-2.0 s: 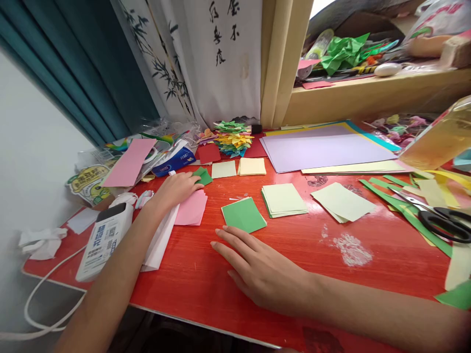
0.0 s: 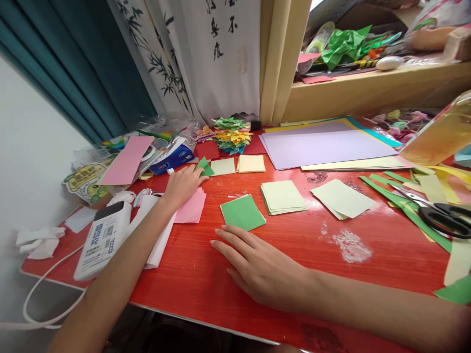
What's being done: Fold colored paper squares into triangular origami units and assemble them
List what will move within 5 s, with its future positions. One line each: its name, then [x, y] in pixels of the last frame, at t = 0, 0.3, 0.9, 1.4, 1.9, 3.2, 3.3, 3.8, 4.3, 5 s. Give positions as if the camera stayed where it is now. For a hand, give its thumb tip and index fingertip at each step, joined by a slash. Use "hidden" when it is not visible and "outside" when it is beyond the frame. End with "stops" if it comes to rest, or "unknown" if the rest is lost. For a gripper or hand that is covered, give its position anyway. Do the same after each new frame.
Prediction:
bunch of green paper squares: [205, 168] [205, 168] [194, 158] [251, 179] [251, 178] [245, 180] [249, 184] [251, 189] [249, 202] [232, 267]
left hand: [207, 177]/[202, 172] [209, 176]/[202, 173] [187, 156]/[189, 157] [233, 179]/[224, 153] [227, 175]/[228, 166] [221, 170]/[225, 168] [230, 175]/[229, 165] [243, 194]/[241, 175] [239, 199]/[241, 175] [226, 175]/[228, 165]
right hand: [232, 265]/[215, 243] [231, 266]/[215, 245] [238, 240]/[228, 214] [261, 189]/[251, 195] [264, 187]/[258, 197] [263, 190]/[258, 189] [261, 190]/[258, 188] [257, 197]/[256, 183] [254, 205]/[260, 182] [253, 265]/[216, 239]

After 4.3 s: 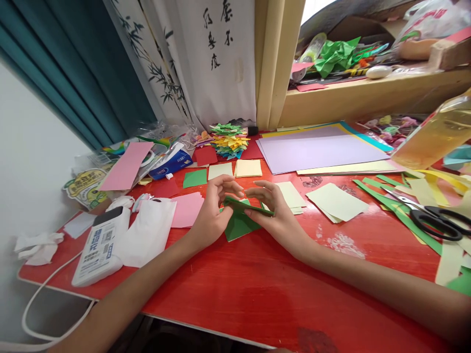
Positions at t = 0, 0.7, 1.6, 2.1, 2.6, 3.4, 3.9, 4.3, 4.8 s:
bunch of green paper squares: [244, 207] [227, 271] [223, 253] stops
bunch of pale yellow paper squares: [220, 171] [220, 171] [220, 171] [224, 171] [225, 170] [225, 169] [225, 168] [221, 167] [218, 157]
left hand: [235, 204]/[236, 181] [223, 179]/[226, 169] [216, 175]/[227, 171] [223, 177]/[224, 173] [219, 176]/[224, 171] [225, 177]/[225, 167] [213, 175]/[231, 165] [224, 178]/[224, 164] [210, 161]/[213, 162]
right hand: [249, 210]/[255, 187] [248, 269]/[213, 243] [241, 249]/[226, 256] [239, 249]/[231, 255] [239, 250]/[235, 258] [240, 249]/[236, 258] [240, 248]/[235, 257] [240, 248]/[233, 255] [241, 246]/[227, 251]

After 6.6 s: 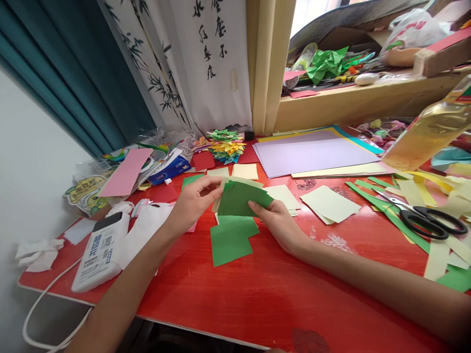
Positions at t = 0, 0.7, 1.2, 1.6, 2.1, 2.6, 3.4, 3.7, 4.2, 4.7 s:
left hand: [225, 188]/[229, 184] [224, 186]/[220, 194] [222, 184]/[230, 189] [222, 184]/[231, 187] [234, 195]/[236, 183] [237, 202]/[239, 192] [242, 207]/[244, 178] [228, 192]/[232, 176] [223, 201]/[221, 197] [220, 198]/[225, 196]
right hand: [250, 201]/[238, 200] [250, 201]/[239, 200] [252, 200]/[240, 196] [251, 200]/[239, 195] [251, 201]/[239, 197] [253, 204]/[263, 175] [253, 201]/[251, 181] [254, 200]/[251, 183] [255, 200]/[249, 192] [254, 199]/[249, 198]

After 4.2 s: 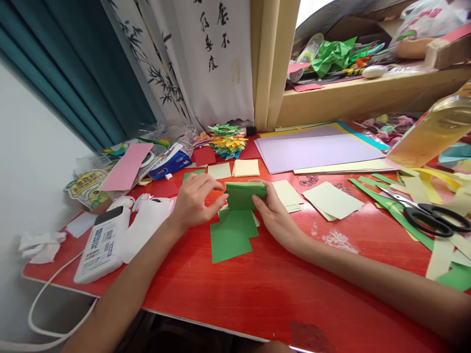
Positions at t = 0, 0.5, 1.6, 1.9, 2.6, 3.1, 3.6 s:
bunch of green paper squares: [244, 196] [244, 197] [245, 199] [255, 168] [356, 296] stops
single green paper square: [230, 240] [230, 240] [230, 240] [230, 240] [238, 234] [240, 230] [244, 229]
left hand: [224, 196]/[222, 192] [221, 193]/[225, 191] [229, 194]/[236, 192] [226, 195]/[226, 181] [236, 224]/[229, 218] [235, 219]/[226, 215] [234, 215]/[229, 208]
right hand: [256, 195]/[250, 187] [255, 194]/[250, 193] [257, 196]/[248, 196] [280, 173]/[255, 159] [396, 342]/[352, 308] [398, 344]/[355, 311] outside/[356, 310]

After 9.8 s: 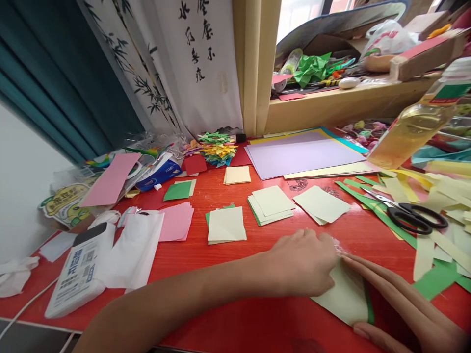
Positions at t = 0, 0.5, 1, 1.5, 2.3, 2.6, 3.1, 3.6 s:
bunch of green paper squares: [344, 292] [215, 175] [211, 185] stops
left hand: [342, 287]/[326, 263] [209, 176]/[210, 173] [205, 183]/[201, 175] [223, 243]/[235, 224] [263, 213]/[260, 191] [295, 230]/[297, 214] [318, 229]/[321, 221] [315, 227]/[320, 219]

